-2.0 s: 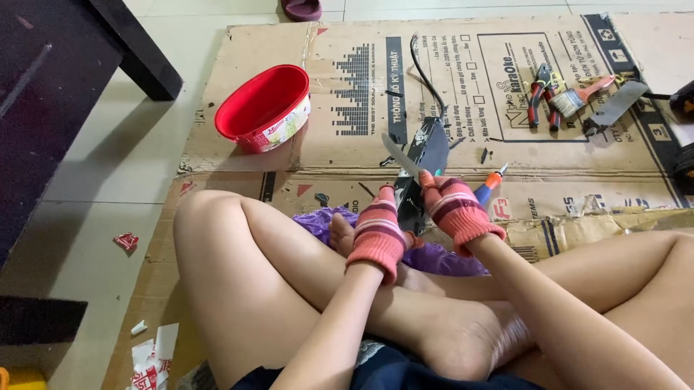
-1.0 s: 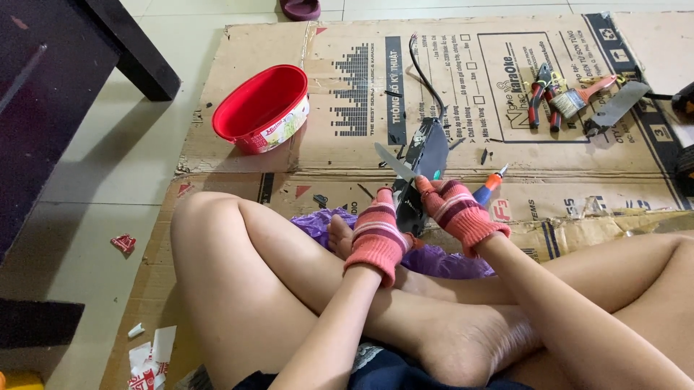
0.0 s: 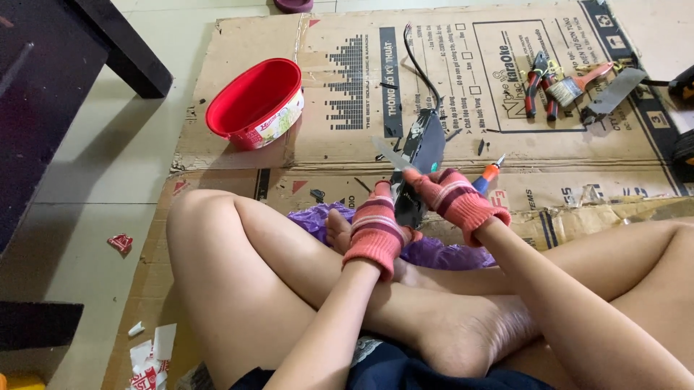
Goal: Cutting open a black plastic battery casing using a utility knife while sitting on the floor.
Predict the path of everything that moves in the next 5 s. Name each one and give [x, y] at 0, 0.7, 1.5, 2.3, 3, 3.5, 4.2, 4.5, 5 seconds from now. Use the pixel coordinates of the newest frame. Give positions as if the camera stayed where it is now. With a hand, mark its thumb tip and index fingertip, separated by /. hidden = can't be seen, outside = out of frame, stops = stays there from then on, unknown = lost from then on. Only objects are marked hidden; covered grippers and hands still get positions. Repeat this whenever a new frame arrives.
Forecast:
knife with orange handle: [401, 164] [417, 183] [396, 195] [407, 182] [411, 176] [414, 170] [418, 151] [433, 156] [410, 189]
left hand: [408, 232]/[390, 190] [415, 235]/[395, 196] [421, 228]/[393, 189] [414, 231]/[387, 193] [409, 224]/[387, 190] [410, 223]/[388, 189] [409, 224]/[388, 190] [417, 241]/[397, 194] [420, 240]/[395, 195]
right hand: [410, 176]/[417, 197] [425, 182]/[424, 187] [412, 209]/[422, 184] [411, 188]/[409, 167] [424, 188]/[425, 164] [423, 177]/[427, 151] [428, 161]/[430, 154] [434, 163]/[441, 159] [433, 198]/[415, 206]

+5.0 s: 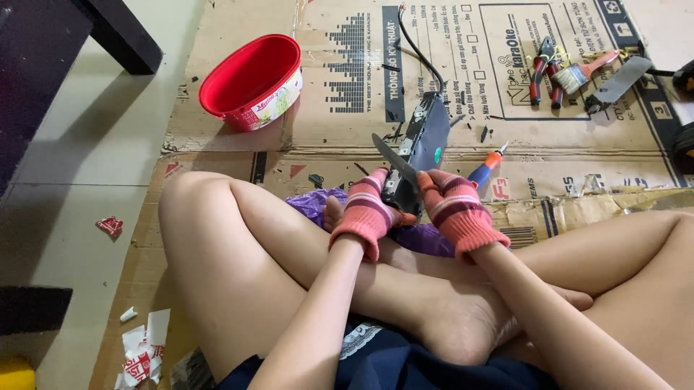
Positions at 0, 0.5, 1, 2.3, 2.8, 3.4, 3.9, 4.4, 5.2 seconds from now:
black plastic battery casing with cord: [421, 149] [422, 145] [425, 141] [422, 147] [426, 149] [439, 147] [440, 151] [435, 153] [436, 146]
knife with orange handle: [408, 171] [399, 175] [393, 185] [433, 147] [411, 177] [418, 180] [415, 194] [447, 163] [405, 181]
left hand: [416, 223]/[392, 178] [413, 223]/[399, 191] [411, 222]/[393, 198] [421, 220]/[404, 178] [428, 223]/[412, 186] [427, 229]/[416, 188] [435, 229]/[418, 188] [444, 233]/[421, 187] [409, 208]/[375, 122]
right hand: [431, 180]/[412, 189] [417, 182]/[419, 199] [415, 192]/[415, 212] [428, 165]/[443, 190] [420, 186]/[422, 203] [429, 184]/[437, 209] [428, 200]/[431, 222] [452, 178]/[448, 190] [420, 193]/[432, 206]

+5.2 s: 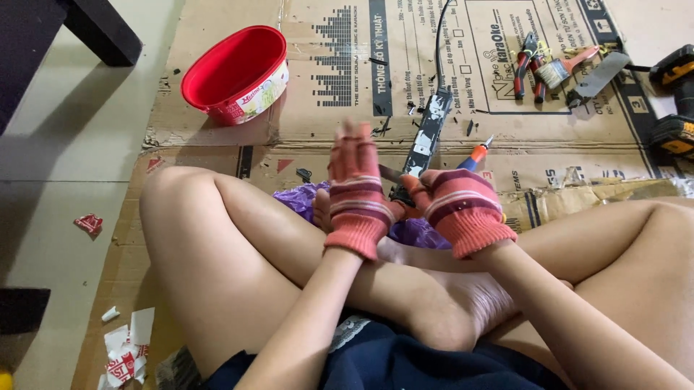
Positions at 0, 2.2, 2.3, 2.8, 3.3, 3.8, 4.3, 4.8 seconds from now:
black plastic battery casing with cord: [425, 141] [417, 146] [416, 146] [415, 152] [422, 152] [423, 146] [423, 146] [418, 152]
knife with orange handle: [395, 175] [484, 80] [486, 87] [490, 99] [409, 179] [398, 188] [395, 179] [400, 140]
left hand: [398, 201]/[365, 116] [425, 196]/[387, 202] [423, 200]/[382, 203] [386, 185]/[377, 198] [389, 214]/[385, 125] [393, 212]/[390, 183] [397, 212]/[397, 158] [384, 146]/[348, 128]
right hand: [409, 187]/[421, 199] [492, 85]/[486, 122] [493, 90]/[489, 123] [487, 116]/[487, 119] [423, 183]/[426, 199] [408, 188]/[423, 208] [414, 187]/[425, 202] [407, 151]/[420, 173]

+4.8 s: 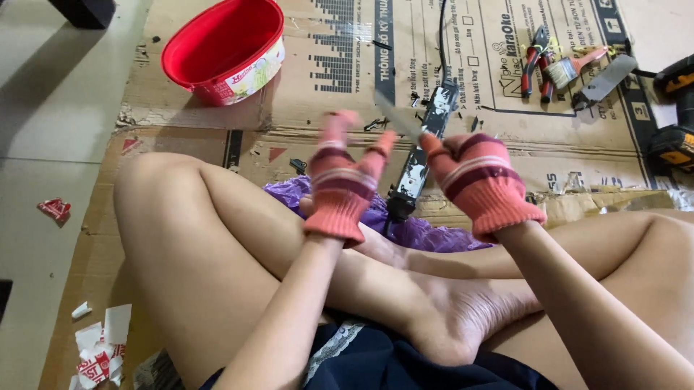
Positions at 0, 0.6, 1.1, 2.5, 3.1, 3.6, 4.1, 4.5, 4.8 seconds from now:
black plastic battery casing with cord: [425, 146] [425, 146] [425, 146] [425, 146] [431, 146] [436, 123] [419, 116] stops
knife with orange handle: [412, 129] [415, 156] [419, 137] [420, 169] [464, 160] [480, 153] [393, 134] [364, 138] [366, 136]
left hand: [395, 136]/[355, 112] [361, 169]/[343, 128] [418, 142]/[415, 152] [297, 172]/[238, 141] [453, 226]/[373, 176] [422, 179]/[390, 156] [381, 161]/[364, 129] [379, 165]/[360, 134] [382, 160]/[363, 130]
right hand: [420, 142]/[429, 167] [431, 156]/[435, 190] [434, 148]/[435, 176] [430, 178]/[431, 196] [462, 178]/[469, 164] [491, 159]/[478, 167] [397, 144]/[405, 161] [387, 125]/[397, 146] [387, 122]/[395, 145]

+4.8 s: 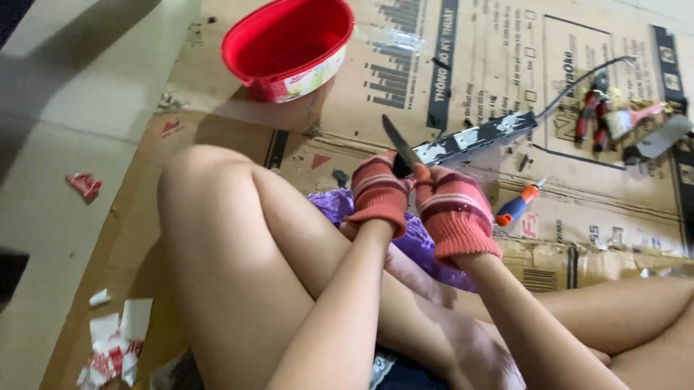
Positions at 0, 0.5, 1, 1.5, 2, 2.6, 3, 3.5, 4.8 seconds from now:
knife with orange handle: [410, 156] [412, 159] [433, 165] [424, 172] [423, 169] [424, 163] [421, 159] [489, 136] [429, 177]
right hand: [437, 148]/[437, 169] [424, 169]/[427, 189] [435, 177]/[438, 197] [434, 177]/[438, 200] [429, 180]/[434, 204] [440, 165]/[444, 187] [435, 163]/[438, 188] [473, 162]/[475, 180] [443, 205]/[438, 194]

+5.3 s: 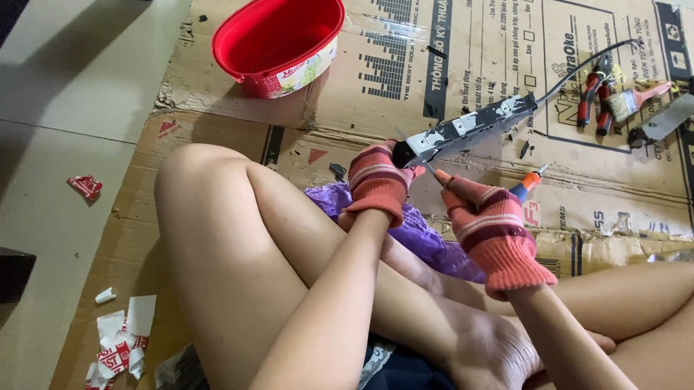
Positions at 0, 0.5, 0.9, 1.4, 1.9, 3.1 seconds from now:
knife with orange handle: [427, 165] [432, 169] [432, 171] [439, 161] [433, 149] [441, 150]
right hand: [445, 194]/[439, 189] [448, 201]/[443, 190] [445, 200]/[443, 189] [449, 192]/[447, 180] [441, 169]/[438, 157] [457, 180]/[451, 164]

